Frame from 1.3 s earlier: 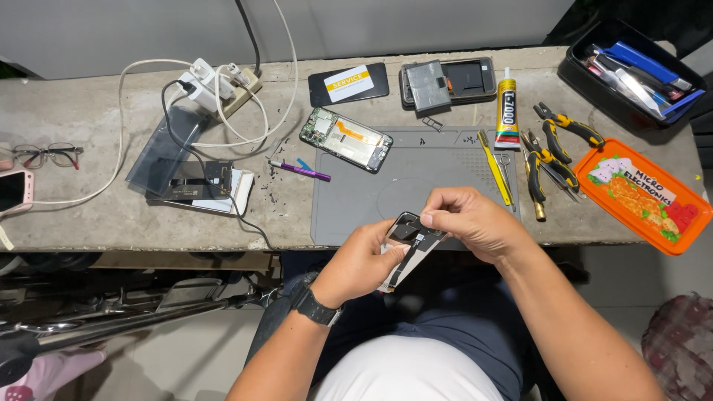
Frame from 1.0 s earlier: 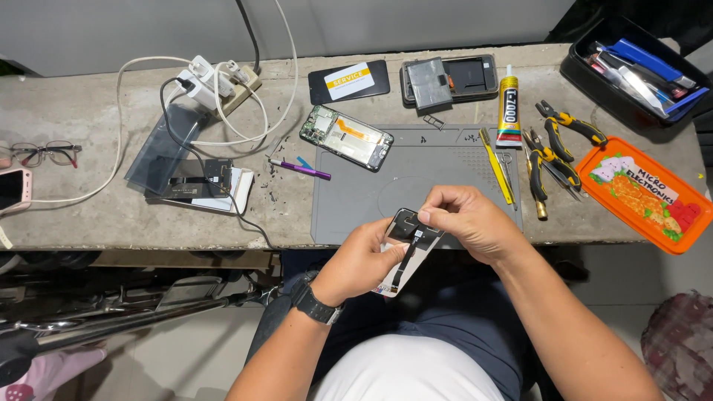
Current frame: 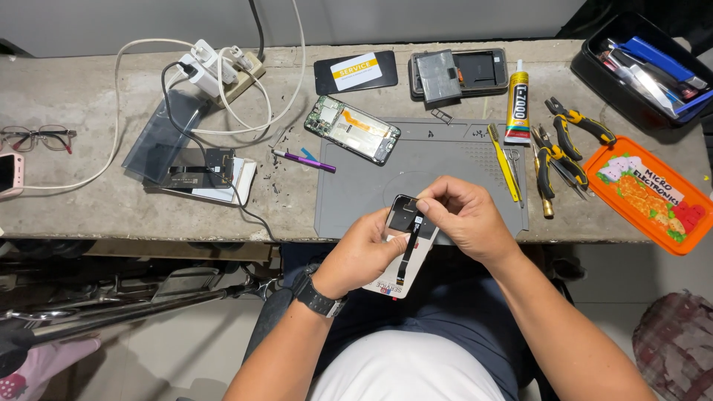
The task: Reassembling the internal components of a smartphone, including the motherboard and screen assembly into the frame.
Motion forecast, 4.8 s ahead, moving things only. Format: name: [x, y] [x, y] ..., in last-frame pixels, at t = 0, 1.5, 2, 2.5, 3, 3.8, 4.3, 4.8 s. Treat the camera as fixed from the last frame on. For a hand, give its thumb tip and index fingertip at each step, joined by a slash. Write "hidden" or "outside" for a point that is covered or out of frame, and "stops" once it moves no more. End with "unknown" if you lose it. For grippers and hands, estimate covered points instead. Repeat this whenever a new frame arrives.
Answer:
replacement screen assembly with flex cable: [402, 250] [409, 262] [408, 260] [408, 256] [409, 257] [403, 249] [400, 246] [381, 206]
small yellow, red and white sticker: hidden [411, 253] [410, 251] [411, 247] [412, 247] [405, 241] [402, 238] [371, 201]
left hand: [409, 240]/[416, 233] [409, 198]/[412, 232] [410, 203]/[411, 229] [408, 204]/[416, 224] [406, 203]/[410, 223] [404, 198]/[408, 218] [400, 192]/[405, 211] [344, 162]/[364, 170]
right hand: [415, 203]/[417, 206] [425, 206]/[422, 212] [423, 204]/[420, 210] [426, 201]/[421, 206] [423, 199]/[418, 204] [416, 193]/[411, 198] [412, 191]/[413, 196] [423, 185]/[410, 178]

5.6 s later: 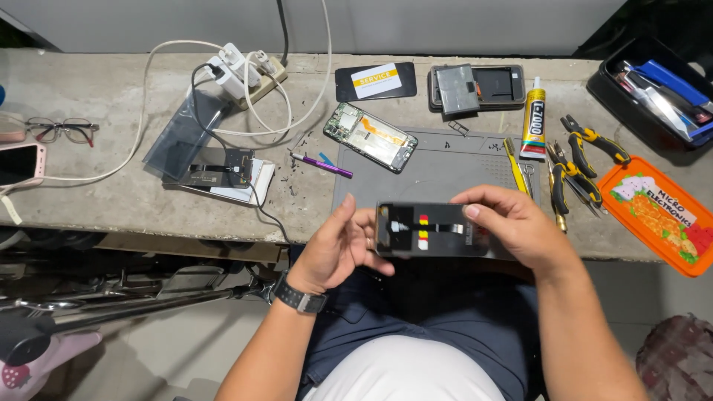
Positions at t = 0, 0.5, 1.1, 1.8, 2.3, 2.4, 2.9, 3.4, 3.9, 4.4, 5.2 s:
replacement screen assembly with flex cable: [432, 229] [437, 250] [434, 190] [434, 177] [430, 181] [434, 182] [439, 186] [442, 186] [440, 179] [455, 181] [381, 170]
small yellow, red and white sticker: [423, 232] [436, 257] [439, 205] [436, 200] [434, 199] [434, 200] [437, 205] [437, 205] [431, 207] [436, 216] [523, 132]
left hand: [350, 196]/[396, 226] [424, 264]/[458, 238] [430, 232]/[439, 184] [441, 207]/[445, 182] [445, 225]/[442, 191] [442, 222]/[441, 189] [444, 225]/[445, 188] [441, 212]/[449, 193] [431, 208]/[442, 180] [434, 202]/[453, 168] [404, 199]/[413, 191]
right hand: [467, 213]/[452, 205] [451, 203]/[436, 213] [476, 208]/[477, 197] [447, 252]/[451, 251] [473, 199]/[469, 191] [470, 201]/[467, 190] [450, 209]/[461, 190] [447, 207]/[462, 194] [440, 223]/[449, 208] [443, 227]/[443, 211] [541, 127]/[534, 119]

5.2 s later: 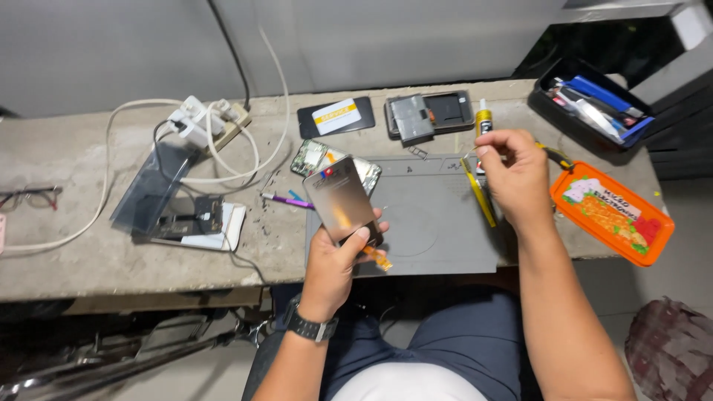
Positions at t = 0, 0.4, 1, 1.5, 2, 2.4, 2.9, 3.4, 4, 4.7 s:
replacement screen assembly with flex cable: [343, 204] [357, 206] [364, 206] [360, 204] [400, 204] [429, 208] [419, 214] [414, 214] [418, 215] [422, 214]
small yellow, red and white sticker: [470, 154] [514, 121] [528, 121] [528, 134] [527, 150] [527, 163] stops
left hand: [369, 229]/[377, 220] [378, 230]/[386, 235] [385, 230]/[396, 229] [379, 220]/[385, 214] [368, 207]/[413, 195] [394, 220]/[427, 202] [367, 234]/[370, 222] [357, 231]/[360, 223] stops
right hand: [485, 148]/[477, 142] [527, 118]/[524, 117] [538, 123]/[531, 119] [507, 170]/[505, 168] [393, 251]/[412, 210] [429, 246]/[447, 197] [425, 248]/[437, 204] [416, 247]/[430, 202] [422, 244]/[433, 211] [432, 244]/[440, 211]

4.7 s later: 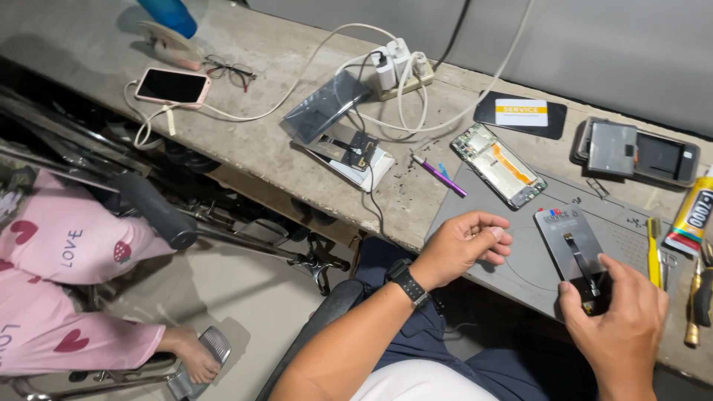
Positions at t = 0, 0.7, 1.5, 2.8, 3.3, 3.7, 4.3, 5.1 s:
replacement screen assembly with flex cable: [574, 253] [602, 273] [642, 278] [596, 260] [616, 274] stops
smartphone mid-frame: [498, 165] [498, 165] [498, 165] [498, 165] [495, 163] [501, 162] [523, 216] [505, 226]
purple precision knife: [441, 177] [441, 177] [441, 177] [442, 172] [428, 168] stops
left hand: [501, 232]/[508, 228] [502, 231]/[510, 228] [576, 266]/[587, 248] [458, 214]/[452, 206] [431, 203]/[421, 196] [450, 206]/[445, 198] [528, 229]/[525, 201] [493, 212]/[504, 198]
right hand: [571, 288]/[604, 260] [593, 304]/[631, 282] [668, 322]/[656, 291] [581, 258]/[598, 245] [497, 198]/[519, 158] [500, 191]/[531, 156] [547, 255]/[534, 231] [530, 250]/[521, 246]

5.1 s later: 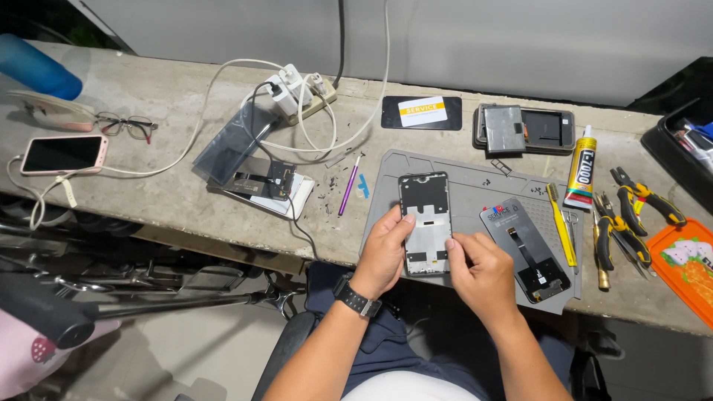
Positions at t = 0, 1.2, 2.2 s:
left hand: [412, 213]/[421, 197] [411, 213]/[423, 200] [382, 248]/[374, 219]
right hand: [453, 242]/[445, 239] [454, 239]/[444, 238] [451, 266]/[456, 211]

